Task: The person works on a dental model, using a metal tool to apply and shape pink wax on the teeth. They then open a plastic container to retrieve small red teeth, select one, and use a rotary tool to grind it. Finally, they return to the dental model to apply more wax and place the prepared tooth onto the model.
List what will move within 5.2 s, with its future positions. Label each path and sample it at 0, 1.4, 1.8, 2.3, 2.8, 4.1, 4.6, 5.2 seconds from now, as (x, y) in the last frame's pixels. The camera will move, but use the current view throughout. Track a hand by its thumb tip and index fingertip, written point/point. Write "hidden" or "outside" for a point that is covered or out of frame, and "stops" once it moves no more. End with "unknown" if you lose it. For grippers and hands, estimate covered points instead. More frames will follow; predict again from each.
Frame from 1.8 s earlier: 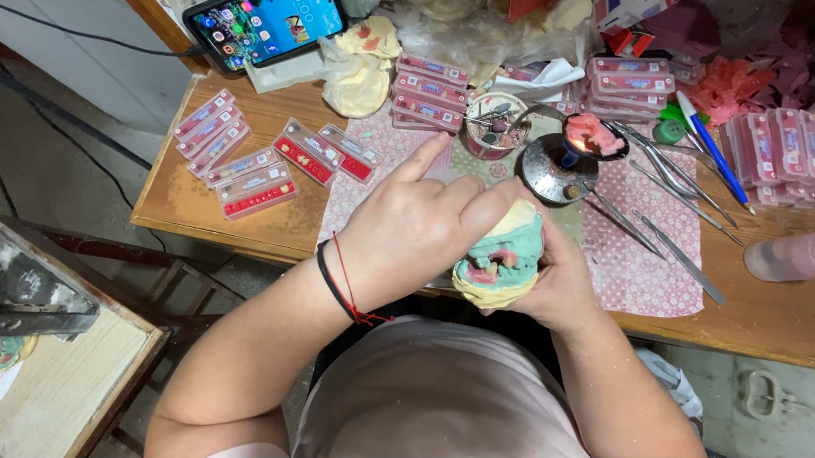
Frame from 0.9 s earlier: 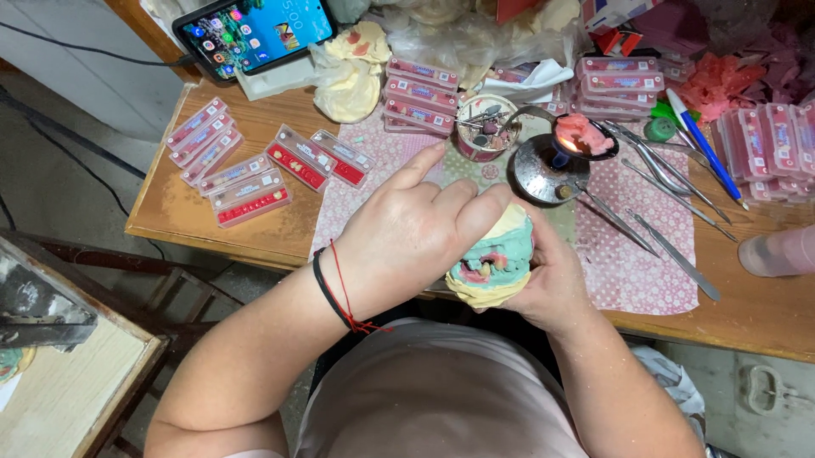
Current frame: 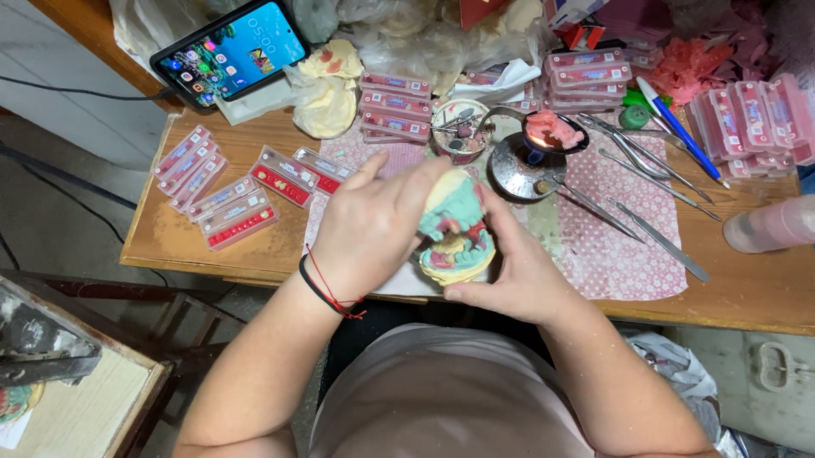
teal and yellow dental model on hinged articulator: (455, 229) (413, 199) stops
round metal alcohol burner: (526, 168) (531, 168) (535, 175) (547, 193) stops
small ivory artificial tooth: hidden hidden hidden hidden hidden (488, 302) (489, 290) (407, 285)
left hand: (418, 212)/(442, 162) (410, 214)/(342, 143) (391, 231)/(366, 222) (439, 258)/(433, 240) (436, 255)/(433, 247) (484, 319)/(491, 307) (484, 303)/(491, 292) (411, 284)/(406, 274)
right hand: (447, 293)/(473, 183) (506, 212)/(565, 132) (514, 215)/(563, 147) (527, 240)/(570, 163) (576, 242)/(618, 206) (495, 307)/(490, 312) (492, 294)/(488, 305) (659, 171)/(635, 215)

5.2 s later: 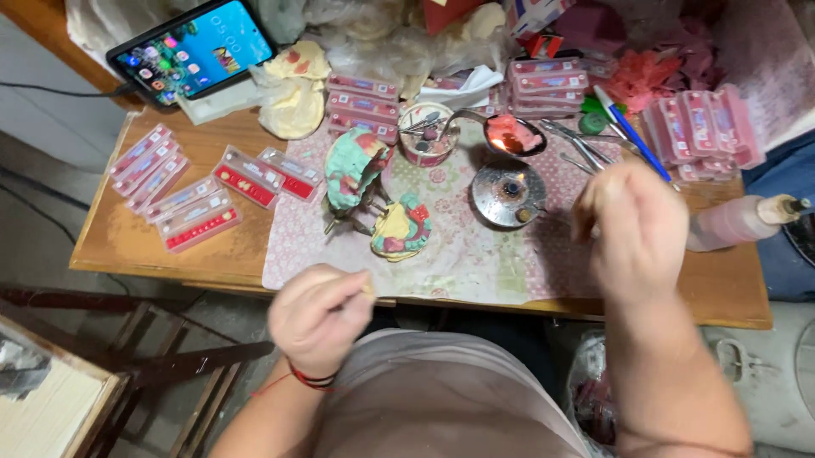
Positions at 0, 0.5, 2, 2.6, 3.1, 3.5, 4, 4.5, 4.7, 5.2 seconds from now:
small ivory artificial tooth: (367, 286) (355, 264) (359, 259) (359, 257) (358, 257) (357, 256) (355, 245) (312, 329) (274, 407) hidden
left hand: (371, 285)/(366, 275) (351, 257)/(352, 247) (359, 261)/(354, 251) (357, 260)/(353, 250) (358, 259)/(354, 250) (357, 256)/(353, 247) (356, 250)/(354, 236) (310, 327)/(313, 319) (256, 419)/(256, 407) outside
right hand: (603, 173)/(583, 215) (528, 112)/(526, 113) (538, 115)/(531, 114) (545, 105)/(534, 101) (533, 111)/(536, 113) (548, 104)/(561, 118) (621, 127)/(635, 55) (387, 357)/(376, 337) (298, 386)/(292, 394) outside

